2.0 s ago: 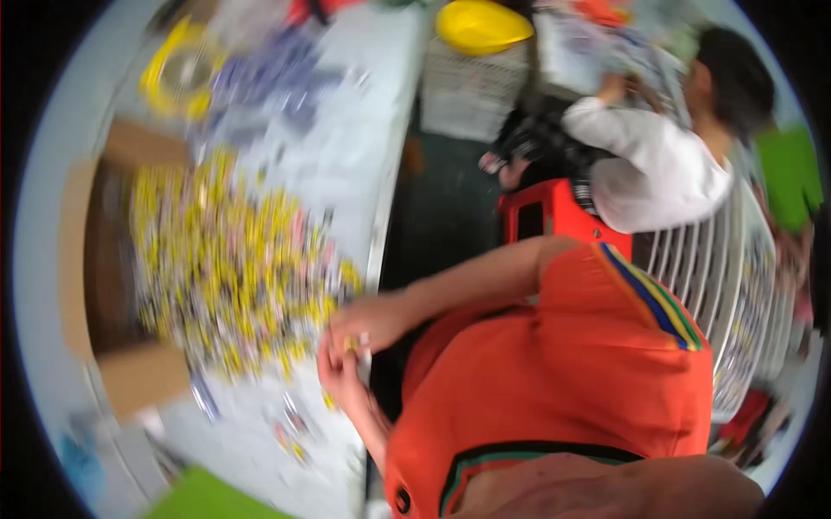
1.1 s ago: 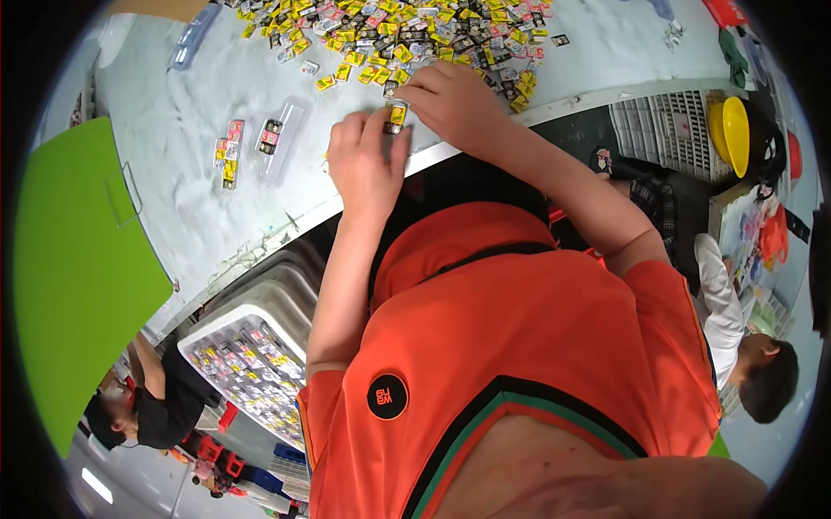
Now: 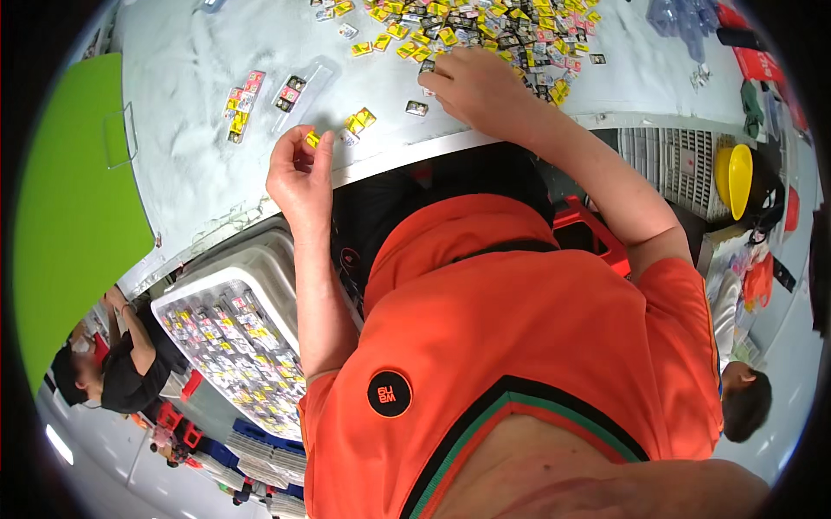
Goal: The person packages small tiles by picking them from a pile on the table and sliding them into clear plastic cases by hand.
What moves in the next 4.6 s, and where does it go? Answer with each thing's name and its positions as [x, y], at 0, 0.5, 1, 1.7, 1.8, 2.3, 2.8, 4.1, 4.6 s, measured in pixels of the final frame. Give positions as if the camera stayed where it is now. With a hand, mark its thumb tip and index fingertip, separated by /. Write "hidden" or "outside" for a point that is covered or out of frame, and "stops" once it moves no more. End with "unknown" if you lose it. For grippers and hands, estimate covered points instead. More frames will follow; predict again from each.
left hand: [329, 136]/[312, 129] [340, 147]/[320, 143] [351, 153]/[331, 149] [353, 154]/[334, 150] [356, 154]/[335, 150] [356, 149]/[333, 147] [396, 160]/[385, 144] [368, 139]/[352, 114] [374, 134]/[360, 110]
right hand: [444, 91]/[429, 82] [388, 99]/[383, 85] [396, 104]/[380, 93] [391, 117]/[375, 99] [391, 114]/[376, 94] [396, 112]/[380, 91] [398, 169]/[378, 156] [401, 105]/[391, 90] [388, 118]/[373, 103]

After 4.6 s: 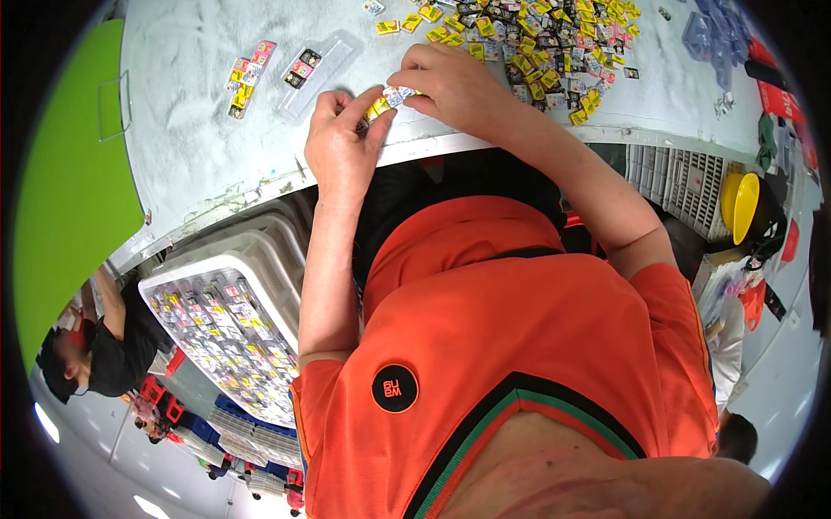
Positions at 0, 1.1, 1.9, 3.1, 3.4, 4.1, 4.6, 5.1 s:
row of yellow and white tiles: [390, 100] [389, 99] [387, 100] [388, 100] [395, 97] [389, 100] [376, 103] [309, 86]
left hand: [393, 117]/[381, 90] [377, 132]/[362, 98] [365, 135]/[362, 98] [371, 128]/[363, 101] [374, 127]/[363, 100] [381, 125]/[369, 99] [374, 124]/[364, 100] [317, 105]/[307, 89]
right hand: [409, 101]/[396, 84] [453, 88]/[435, 63] [450, 102]/[446, 84] [465, 107]/[454, 93] [445, 88]/[436, 75] [426, 101]/[404, 81] [411, 99]/[396, 83] [351, 71]/[333, 64]

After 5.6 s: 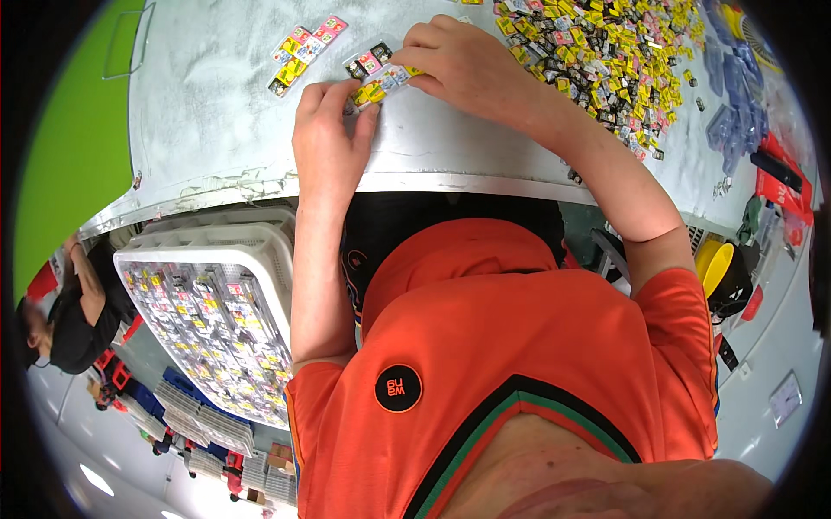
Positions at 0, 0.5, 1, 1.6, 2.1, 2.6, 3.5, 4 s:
clear plastic case with black and pink tiles: [377, 71] [377, 75] [377, 75] [379, 68] [379, 68] [379, 68] [311, 59] [302, 57]
row of yellow and white tiles: [384, 86] [382, 80] [382, 79] [392, 72] [392, 72] [392, 72] [312, 65] [302, 60]
left hand: [369, 108]/[358, 87] [352, 114]/[344, 101] [349, 110]/[345, 104] [395, 114]/[382, 80] [418, 124]/[385, 77] [408, 121]/[380, 74] [280, 109]/[271, 94] [269, 106]/[264, 95]
right hand: [415, 82]/[398, 62] [427, 69]/[411, 56] [426, 66]/[426, 59] [427, 95]/[400, 72] [434, 110]/[403, 79] [432, 95]/[409, 56] [365, 14]/[346, 4] [350, 14]/[334, 7]

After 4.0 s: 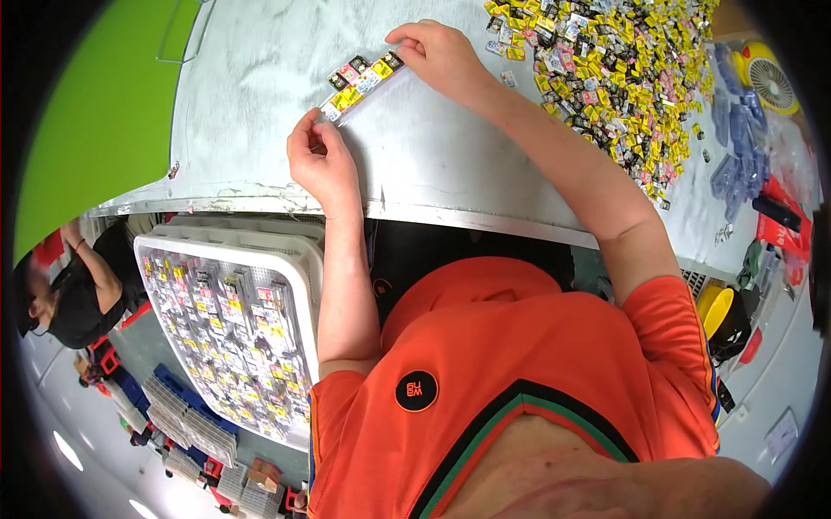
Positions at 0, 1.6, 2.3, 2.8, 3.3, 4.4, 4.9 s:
clear plastic case: hidden outside [442, 153] [422, 120] [412, 122] stops
left hand: [320, 125]/[316, 113] [330, 134]/[312, 122] [427, 163]/[425, 142] [417, 157]/[419, 141] [497, 158]/[508, 138] [466, 169]/[459, 151] [470, 163]/[475, 138]
right hand: [406, 51]/[392, 41] outside [476, 171]/[469, 155] [503, 159]/[492, 131] [537, 162]/[530, 143] [513, 167]/[514, 153] [499, 152]/[496, 133]

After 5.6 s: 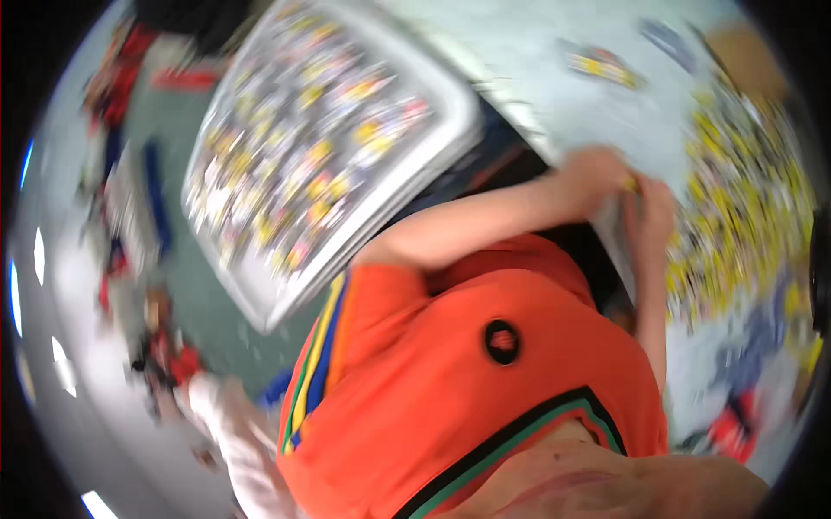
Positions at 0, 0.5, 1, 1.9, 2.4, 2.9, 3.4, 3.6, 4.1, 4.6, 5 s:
short row of yellow, white and yellow tiles: [631, 183] [654, 142] [654, 136] [684, 170] stops
bunch of black and white tiles: hidden hidden hidden hidden [634, 195] [640, 184] [646, 173] [642, 179] [636, 180] [640, 197] [614, 171]
left hand: [605, 184]/[611, 183] [598, 137]/[606, 125] [593, 127]/[594, 111] [620, 201]/[632, 189] [627, 200]/[643, 188] [640, 191]/[660, 186] [627, 196]/[648, 193] [625, 183]/[651, 180] [627, 179]/[646, 176] [630, 199]/[646, 192] [606, 174]/[621, 166]
right hand: [627, 191]/[631, 171] [612, 145]/[618, 125] [608, 137]/[613, 130] [646, 204]/[655, 194] [669, 205]/[676, 196] [659, 206]/[665, 191] [655, 197]/[658, 186] [659, 195]/[662, 186] [654, 205]/[658, 193] [645, 212]/[650, 203] [631, 202]/[637, 191]

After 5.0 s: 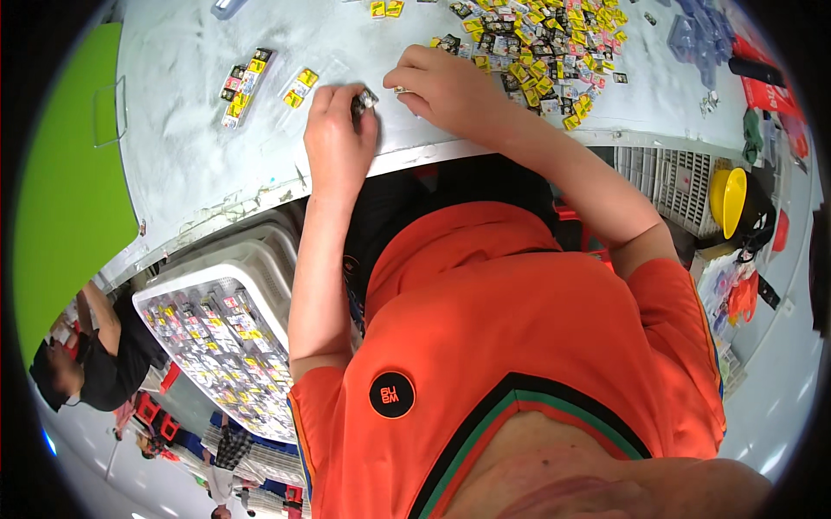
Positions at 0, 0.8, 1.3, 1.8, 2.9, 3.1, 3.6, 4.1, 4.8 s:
bunch of black and white tiles: [364, 103] [360, 116] [360, 115] [359, 115] [369, 111] [368, 113] [373, 109] [372, 111] [388, 97]
left hand: [364, 113]/[361, 92] [367, 122]/[360, 101] [367, 122]/[360, 101] [367, 121]/[360, 100] [369, 126]/[356, 101] [367, 130]/[349, 103] [382, 119]/[372, 96] [381, 123]/[368, 92] [395, 105]/[383, 83]
right hand: [406, 97]/[394, 85] [404, 89]/[400, 78] [424, 51]/[417, 41] [418, 126]/[417, 107] [393, 111]/[384, 86] [412, 50]/[408, 28] [425, 67]/[421, 52] [399, 97]/[393, 84] [406, 94]/[397, 79]

